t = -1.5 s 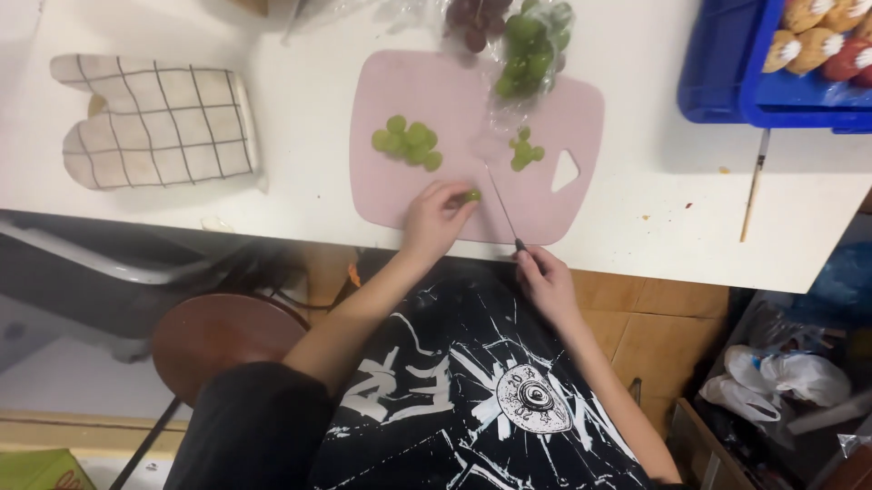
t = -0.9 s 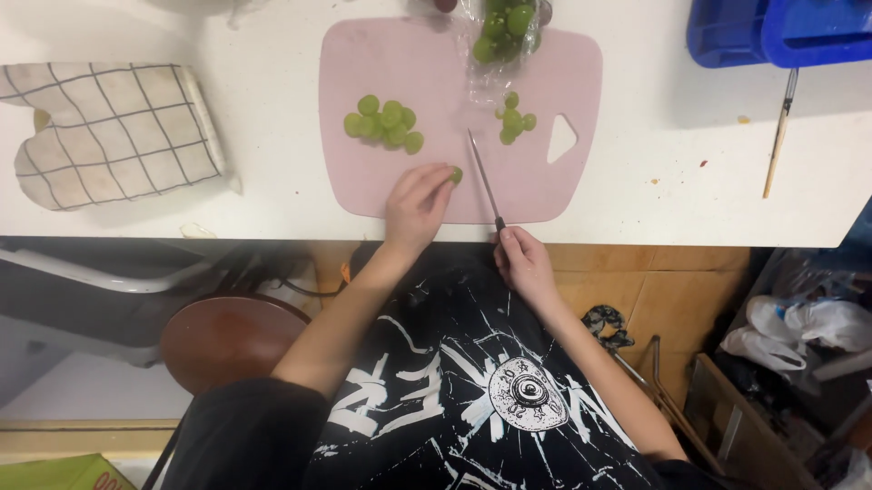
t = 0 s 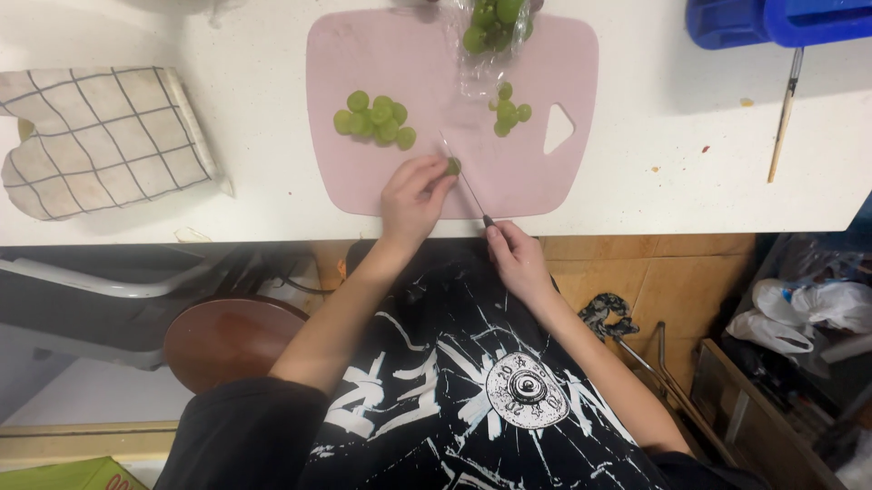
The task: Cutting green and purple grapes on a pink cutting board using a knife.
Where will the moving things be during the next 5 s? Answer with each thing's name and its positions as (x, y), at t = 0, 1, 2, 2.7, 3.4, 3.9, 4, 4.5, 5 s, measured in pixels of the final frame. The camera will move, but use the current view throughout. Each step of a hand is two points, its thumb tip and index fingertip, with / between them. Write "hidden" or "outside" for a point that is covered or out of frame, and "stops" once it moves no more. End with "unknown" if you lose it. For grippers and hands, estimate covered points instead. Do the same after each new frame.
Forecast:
black-handled knife: (477, 203) (476, 196) (508, 194) (504, 199) (490, 204) (490, 207) (480, 189) (494, 210) (487, 192)
right hand: (491, 230)/(485, 239) (490, 222)/(488, 229) (520, 225)/(514, 235) (514, 232)/(506, 241) (501, 230)/(497, 235) (500, 230)/(497, 238) (493, 214)/(491, 222) (506, 236)/(501, 245) (500, 219)/(498, 222)

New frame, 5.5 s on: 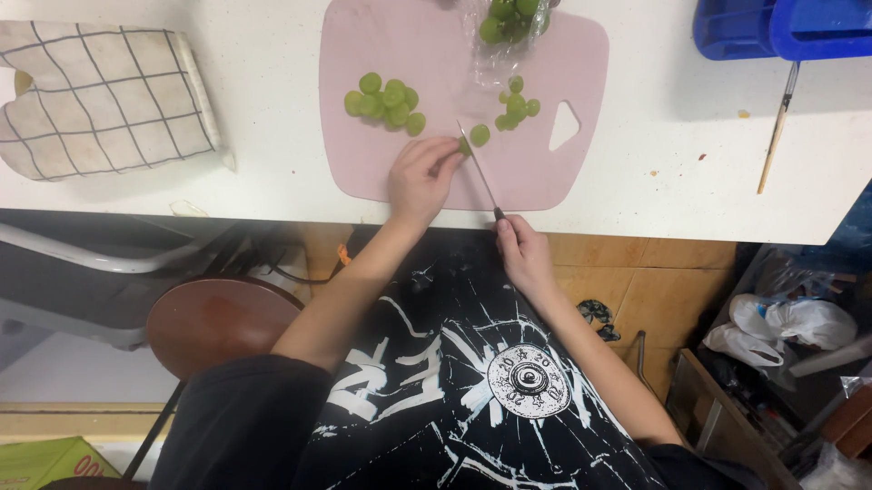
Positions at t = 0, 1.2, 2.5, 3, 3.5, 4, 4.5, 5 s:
black-handled knife: (489, 192) (479, 186) (524, 211) (555, 198) (547, 175) (544, 177) (545, 179) (577, 181)
green grape slice: (480, 135) (480, 135) (480, 135) (480, 135) (440, 153) (431, 163) (346, 127) hidden
green grape slice: hidden (465, 145) (460, 158) (460, 158) (430, 155) (429, 164) (265, 160) (165, 198)
left hand: (458, 155)/(457, 144) (454, 147)/(450, 140) outside (463, 165)/(462, 129) (428, 165)/(426, 152) (436, 162)/(433, 147) (379, 107)/(354, 79) (418, 14)/outside
right hand: (501, 222)/(495, 231) (493, 215)/(493, 219) (536, 246)/(526, 254) (565, 232)/(551, 240) (562, 210)/(550, 218) (559, 209)/(547, 218) (558, 211)/(545, 219) (582, 213)/(567, 222)

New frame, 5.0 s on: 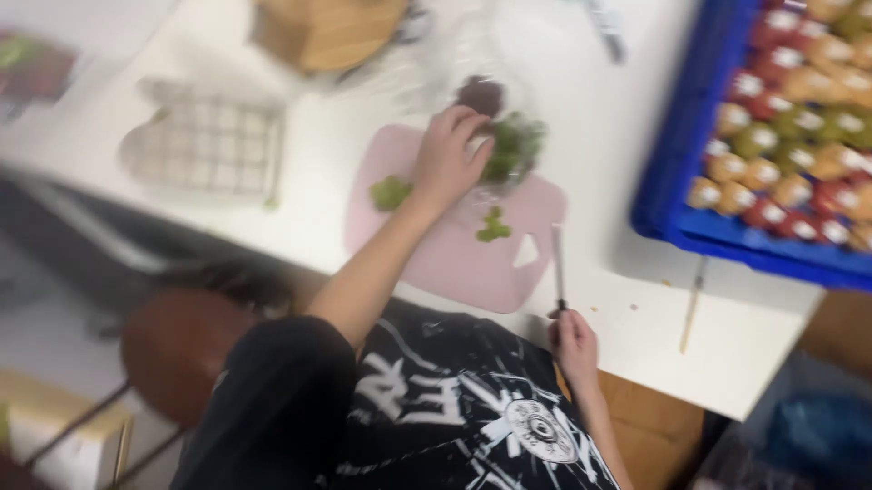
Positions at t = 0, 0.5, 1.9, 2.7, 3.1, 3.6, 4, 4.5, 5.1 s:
black-handled knife: (560, 287) (555, 275) (561, 276) (502, 239) (535, 202) (492, 276) (483, 283) (481, 284) (472, 265)
green grape: hidden hidden hidden hidden (440, 208) (455, 250) (461, 246) stops
green grape bunch in plastic bag: (511, 147) (511, 147) (520, 151) (518, 144) (542, 133) (515, 167) stops
green grape slice: (271, 203) (289, 208) hidden hidden hidden hidden hidden hidden hidden
left hand: (482, 146)/(475, 124) (303, 208)/(282, 190) (517, 148)/(504, 131) (437, 247)/(446, 240) (442, 210)/(446, 202) (465, 259)/(458, 242) (462, 255)/(459, 240) stops
right hand: (561, 312)/(548, 319) (558, 306)/(545, 313) (565, 304)/(549, 310) (517, 256)/(514, 262) (544, 226)/(538, 238) (505, 300)/(496, 311) (495, 307)/(489, 322) (491, 307)/(489, 316) (483, 290)/(483, 297)

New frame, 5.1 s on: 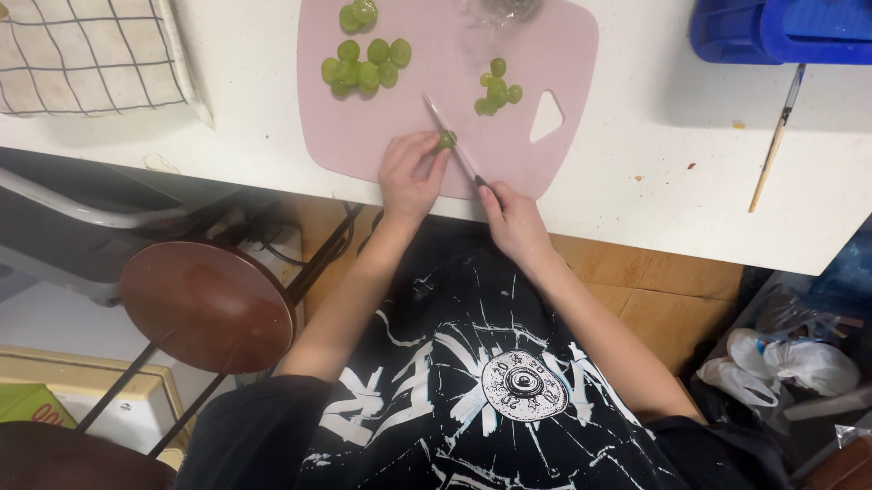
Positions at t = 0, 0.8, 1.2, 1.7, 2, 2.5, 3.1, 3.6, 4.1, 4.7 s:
black-handled knife: (467, 162) (483, 186) (473, 179) (500, 197) (489, 189) (469, 183) (468, 183) (498, 206) (509, 195) (523, 177)
green grape slice: hidden hidden hidden hidden hidden hidden hidden (458, 156) (469, 138) (487, 118)
left hand: (444, 151)/(436, 139) (441, 151)/(431, 137) (437, 150)/(430, 138) (435, 145)/(426, 133) (433, 150)/(427, 136) (430, 149)/(424, 141) (427, 150)/(424, 146) (415, 137)/(411, 125) (421, 128)/(427, 115) (452, 129)/(442, 111)
right hand: (486, 194)/(488, 200) (500, 213)/(499, 222) (490, 205)/(490, 209) (516, 223)/(517, 227) (506, 218)/(504, 227) (487, 210)/(488, 217) (482, 206)/(486, 208) (515, 230)/(517, 234) (527, 219)/(525, 219) (543, 207)/(539, 217)

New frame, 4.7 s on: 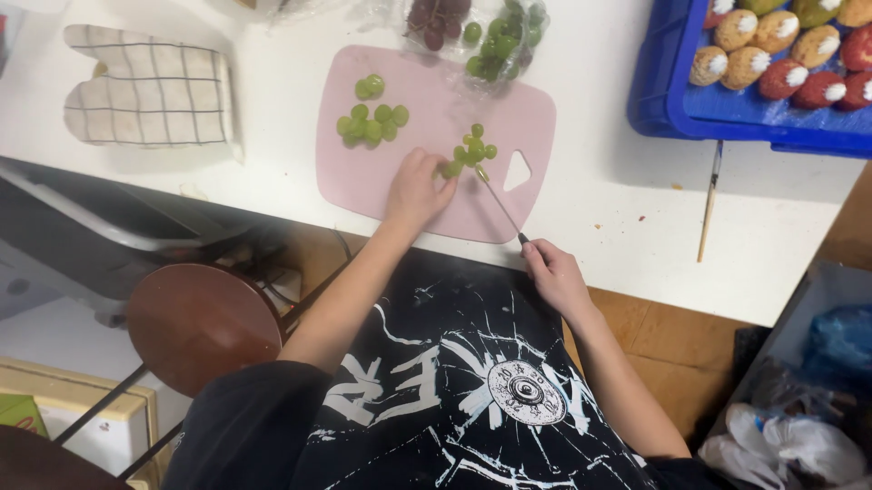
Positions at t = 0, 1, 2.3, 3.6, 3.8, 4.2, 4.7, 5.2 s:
black-handled knife: (511, 222) (548, 211) (564, 212) (565, 213) (530, 217) (496, 221) (508, 220) (483, 219)
green grape: (471, 33) (471, 33) (471, 33) (497, 129) (466, 184) (452, 188) (462, 189) (459, 184)
green grape slice: (451, 169) hidden (386, 167) stops
left hand: (452, 179)/(444, 164) (484, 207)/(474, 180) (547, 472)/(546, 459) (493, 142)/(495, 113) (469, 195)/(468, 175) (454, 201)/(447, 181) (454, 194)/(461, 173) (461, 196)/(453, 185)
right hand: (527, 247)/(524, 258) (554, 237)/(550, 243) (567, 241)/(558, 248) (568, 244)/(558, 250) (539, 245)/(535, 249) (508, 246)/(507, 252) (517, 247)/(511, 257) (496, 243)/(494, 253)

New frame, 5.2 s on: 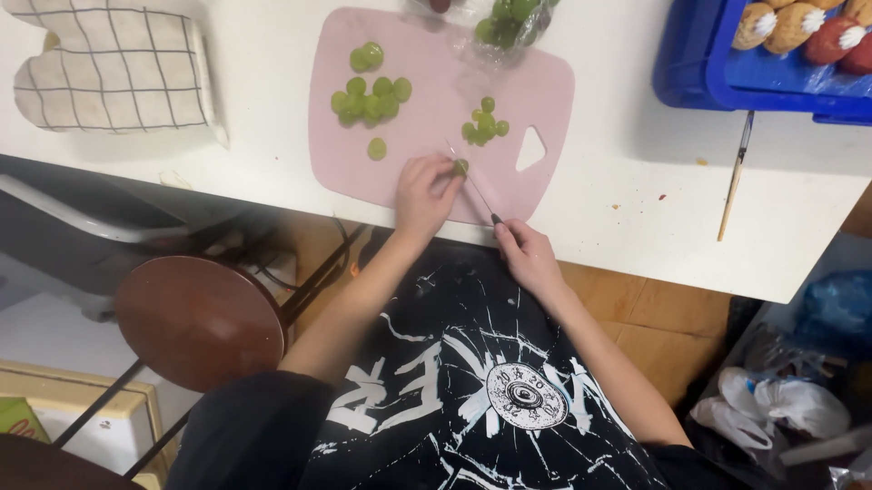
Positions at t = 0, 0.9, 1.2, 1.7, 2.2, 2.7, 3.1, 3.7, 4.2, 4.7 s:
black-handled knife: (485, 203) (489, 206) (496, 186) (484, 200) (483, 202) (487, 209) (508, 222) (476, 197) (474, 200) (465, 192)
left hand: (462, 181)/(453, 168) (459, 175)/(452, 166) (456, 178)/(451, 166) (455, 177)/(451, 167) (454, 175)/(451, 167) (455, 172)/(450, 165) (454, 176)/(450, 169) (451, 169)/(448, 171) stops
right hand: (500, 229)/(497, 239) (506, 230)/(506, 233) (509, 210)/(510, 216) (501, 227)/(499, 233) (498, 228)/(497, 233) (502, 234)/(504, 237) (520, 247)/(518, 258) (491, 223)/(489, 231) (489, 225)/(489, 228) (481, 217)/(483, 222)

